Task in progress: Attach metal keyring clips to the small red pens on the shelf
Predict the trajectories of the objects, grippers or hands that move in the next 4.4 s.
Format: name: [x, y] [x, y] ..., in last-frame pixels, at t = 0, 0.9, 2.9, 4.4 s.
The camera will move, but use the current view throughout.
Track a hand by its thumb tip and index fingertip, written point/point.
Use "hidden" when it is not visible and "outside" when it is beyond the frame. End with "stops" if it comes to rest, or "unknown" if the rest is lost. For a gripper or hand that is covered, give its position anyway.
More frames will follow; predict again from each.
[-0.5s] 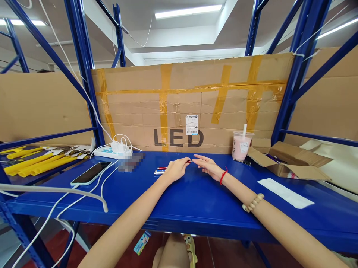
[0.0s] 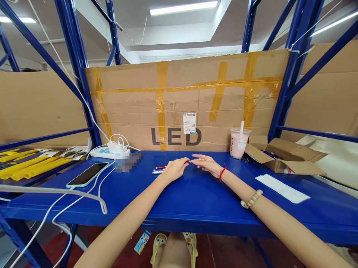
small red pen: [187, 162] [188, 163] [178, 158] [178, 159]
left hand: [188, 163]/[190, 161] [188, 164]/[189, 165] [185, 161]/[181, 161] [182, 158]/[178, 163]
right hand: [191, 161]/[191, 155] [191, 162]/[189, 156] [197, 166]/[195, 167] [179, 170]/[177, 168]

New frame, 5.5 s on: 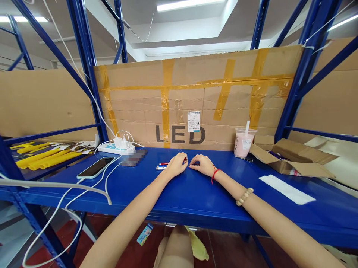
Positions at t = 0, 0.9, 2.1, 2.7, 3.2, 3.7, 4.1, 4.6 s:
small red pen: [185, 161] [185, 160] hidden [181, 154] [185, 162] [185, 161] [185, 162] [185, 166]
metal keyring clip: [189, 166] [186, 156] hidden hidden [186, 156] [186, 157] [186, 159] [186, 164]
left hand: [186, 161]/[185, 164] [187, 161]/[187, 163] [179, 158]/[178, 152] [182, 157]/[181, 157] [186, 163]/[187, 164] [186, 163]/[185, 165] [187, 162]/[186, 164] [189, 165]/[185, 171]
right hand: [189, 166]/[190, 166] [188, 156]/[187, 157] [182, 157]/[179, 155] [189, 158]/[192, 158] [187, 158]/[187, 157] [188, 158]/[186, 158] [187, 159]/[186, 159] [186, 165]/[187, 164]

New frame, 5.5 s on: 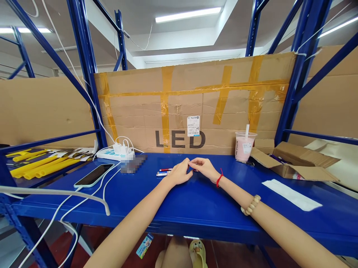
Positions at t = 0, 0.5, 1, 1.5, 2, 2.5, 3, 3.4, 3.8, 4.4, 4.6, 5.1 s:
small red pen: hidden hidden [189, 166] [188, 166] [191, 163] [191, 164] [190, 163] [188, 160] [186, 159] stops
metal keyring clip: hidden hidden hidden hidden [193, 160] [193, 162] [194, 162] [191, 159] [188, 157] [184, 155] stops
left hand: [191, 171]/[190, 168] [190, 170]/[190, 168] [190, 170]/[190, 168] [189, 169]/[189, 168] [192, 165]/[193, 167] [192, 164]/[195, 166] [192, 165]/[195, 162] [189, 161]/[191, 160] [187, 160]/[189, 159] [186, 158]/[185, 162] [189, 160]/[184, 162] [190, 162]/[186, 164]
right hand: [189, 164]/[189, 164] [189, 162]/[189, 164] [189, 162]/[189, 165] [189, 162]/[191, 165] [193, 161]/[195, 163] [193, 161]/[194, 164] [193, 161]/[195, 165] [194, 158]/[193, 161] [194, 171]/[195, 168] [195, 171]/[196, 172] [191, 167]/[192, 170] [190, 163]/[189, 167]

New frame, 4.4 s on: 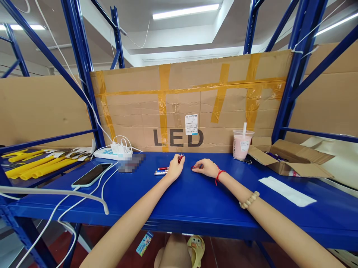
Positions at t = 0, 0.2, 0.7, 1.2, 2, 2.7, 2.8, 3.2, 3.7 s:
small red pen: [180, 159] [180, 158] [182, 159] [180, 158] [183, 161] [183, 156] [184, 156] [187, 155] [180, 158]
small red pen: [195, 169] [192, 169] [192, 165] [192, 162] [192, 166] [195, 159] [196, 158] [195, 157] [191, 157]
metal keyring clip: [182, 154] [181, 154] [183, 155] [180, 154] [184, 154] [187, 154] [188, 154] [189, 153] [185, 156]
right hand: [193, 170]/[194, 170] [189, 166]/[190, 169] [188, 161]/[187, 166] [188, 165]/[187, 163] [189, 168]/[191, 171] [192, 158]/[191, 162] [192, 156]/[191, 158] [192, 156]/[188, 153] [190, 159]/[185, 153]

